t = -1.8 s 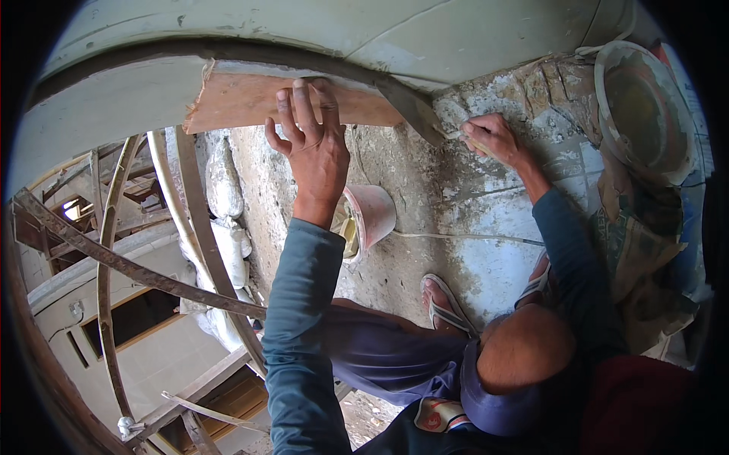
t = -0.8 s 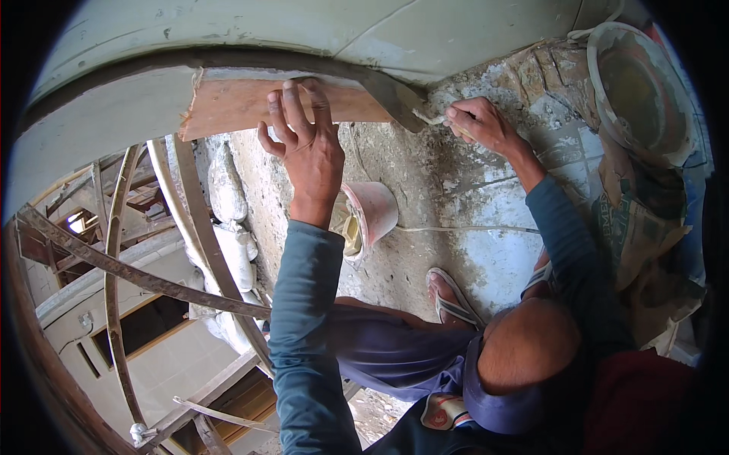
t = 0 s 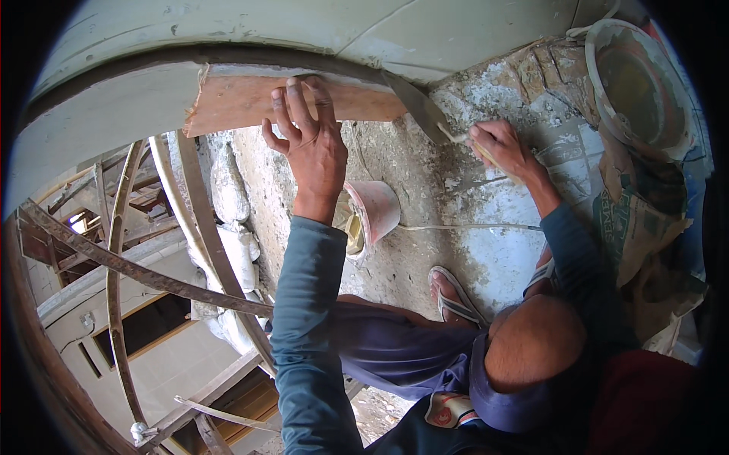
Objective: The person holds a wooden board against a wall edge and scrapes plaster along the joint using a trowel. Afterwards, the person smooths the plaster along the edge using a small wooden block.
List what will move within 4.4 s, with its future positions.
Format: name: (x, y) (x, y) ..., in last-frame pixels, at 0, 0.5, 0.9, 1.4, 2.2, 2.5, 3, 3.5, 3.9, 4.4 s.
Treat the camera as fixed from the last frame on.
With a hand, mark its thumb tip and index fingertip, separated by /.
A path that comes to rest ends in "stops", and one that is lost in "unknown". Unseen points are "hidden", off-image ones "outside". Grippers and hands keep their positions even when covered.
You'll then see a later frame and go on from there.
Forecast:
metal trowel with wooden handle: (444, 133) (449, 134) (457, 148) (462, 143) (430, 146) (441, 149) (413, 117) (411, 113) (449, 134) (374, 93)
left hand: (332, 122)/(315, 81) (334, 120)/(317, 79) (329, 116)/(315, 79) (324, 118)/(315, 82) (333, 119)/(318, 81) (329, 121)/(314, 81) (311, 102)/(277, 68) (307, 106)/(277, 70) (301, 108)/(273, 71) (274, 102)/(237, 73)
right hand: (470, 124)/(475, 146) (467, 125)/(474, 144) (468, 136)/(469, 155) (469, 127)/(469, 146) (438, 120)/(449, 155) (461, 118)/(465, 157) (434, 107)/(443, 128) (435, 105)/(446, 123) (462, 123)/(470, 143) (399, 76)/(413, 98)

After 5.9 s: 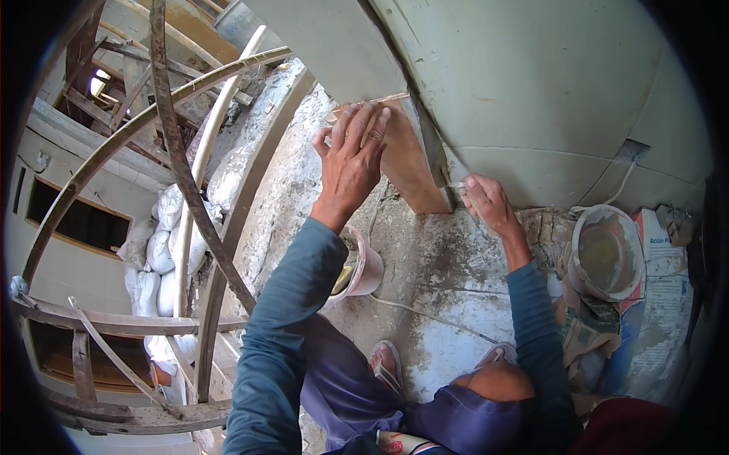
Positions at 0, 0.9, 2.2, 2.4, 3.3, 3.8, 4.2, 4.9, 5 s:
metal trowel with wooden handle: (447, 182) (447, 190) (493, 211) (474, 194) (442, 181) (447, 236) (442, 210) (461, 258) (456, 252)
left hand: (380, 144)/(384, 110) (369, 119)/(336, 109) (359, 128)/(339, 123) (362, 123)/(345, 119) (357, 120)/(337, 115) stops
right hand: (467, 175)/(464, 194) (465, 183)/(461, 204) (514, 212)/(506, 217) (497, 196)/(487, 202) (465, 181)/(462, 199) (464, 233)/(461, 250) (460, 211)/(457, 226) (471, 247)/(464, 264) (467, 244)/(462, 260)

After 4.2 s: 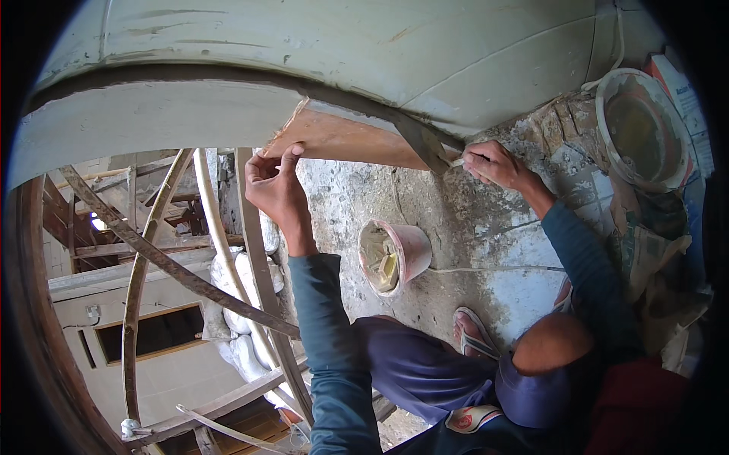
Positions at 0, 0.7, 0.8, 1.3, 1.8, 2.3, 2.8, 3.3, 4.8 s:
metal trowel with wooden handle: (447, 163) (493, 197) (486, 194) (466, 194) (424, 158) (435, 169) (397, 136) (472, 175) (618, 202)
left hand: (295, 141)/(276, 143) (296, 139)/(276, 142) (296, 138)/(278, 144) (298, 139)/(276, 143) (299, 138)/(282, 147) (301, 138)/(283, 146) (303, 135)/(286, 145) (303, 135)/(287, 142) (298, 181)/(274, 173)
right hand: (465, 154)/(471, 169) (498, 182)/(500, 201) (493, 180)/(496, 199) (474, 175)/(481, 200) (453, 145)/(460, 168) (457, 149)/(466, 170) (415, 122)/(434, 144) (483, 162)/(489, 183) (618, 231)/(628, 216)

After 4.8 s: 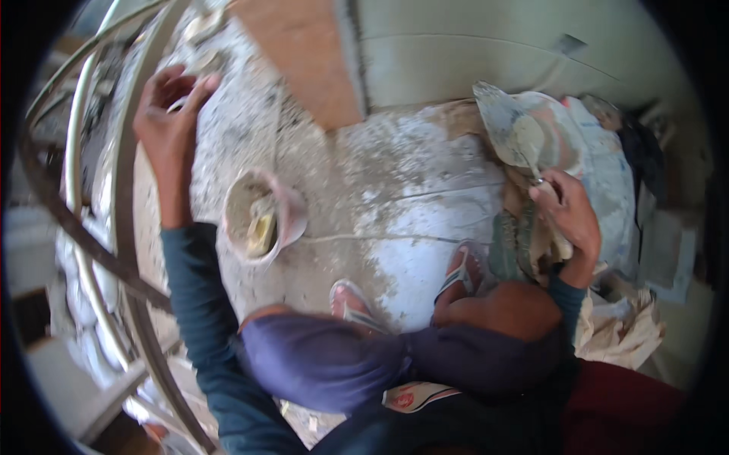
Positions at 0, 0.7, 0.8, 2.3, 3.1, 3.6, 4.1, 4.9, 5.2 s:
metal trowel with wooden handle: (533, 168) (375, 147) (481, 132) (550, 162) stops
small yellowish wooden smoothing block: (261, 232) (267, 228) (258, 217) (386, 116) (391, 141) (369, 136) (363, 129) (371, 138) (357, 132)
left hand: (213, 73)/(184, 63) (254, 223)/(250, 221) (247, 218)/(244, 215) (400, 129)/(395, 133) (406, 165)/(395, 166) (327, 81)/(306, 37) stops
right hand: (533, 190)/(538, 182) (415, 159)/(427, 144) (511, 141)/(518, 130) (404, 128)/(389, 125) (400, 146)/(404, 132) (379, 133)/(379, 120) (370, 118)/(367, 109) (377, 130)/(372, 119) (366, 121)/(362, 114)

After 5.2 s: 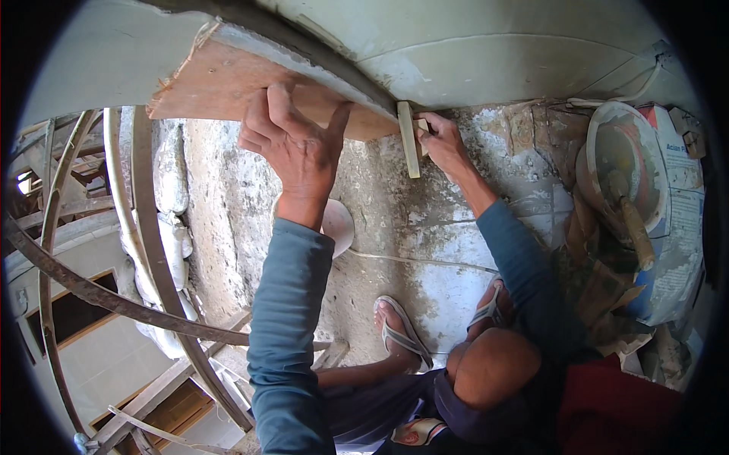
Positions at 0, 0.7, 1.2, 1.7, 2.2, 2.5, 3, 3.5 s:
small yellowish wooden smoothing block: (410, 139) (444, 143) (408, 133) (441, 77) (329, 48) (401, 96) (393, 98) (438, 143)
left hand: (349, 101)/(288, 73) (335, 96)/(267, 67) (338, 100)/(273, 67) (336, 93)/(270, 58) (320, 84)/(243, 38) (324, 84)/(245, 38) (323, 80)/(238, 35) (324, 78)/(227, 39)
right hand: (419, 127)/(415, 116) (452, 132)/(442, 117) (416, 115)/(410, 110) (462, 41)/(434, 4) (372, 47)/(336, 16) (421, 91)/(400, 61) (417, 95)/(396, 75) (447, 133)/(438, 116)

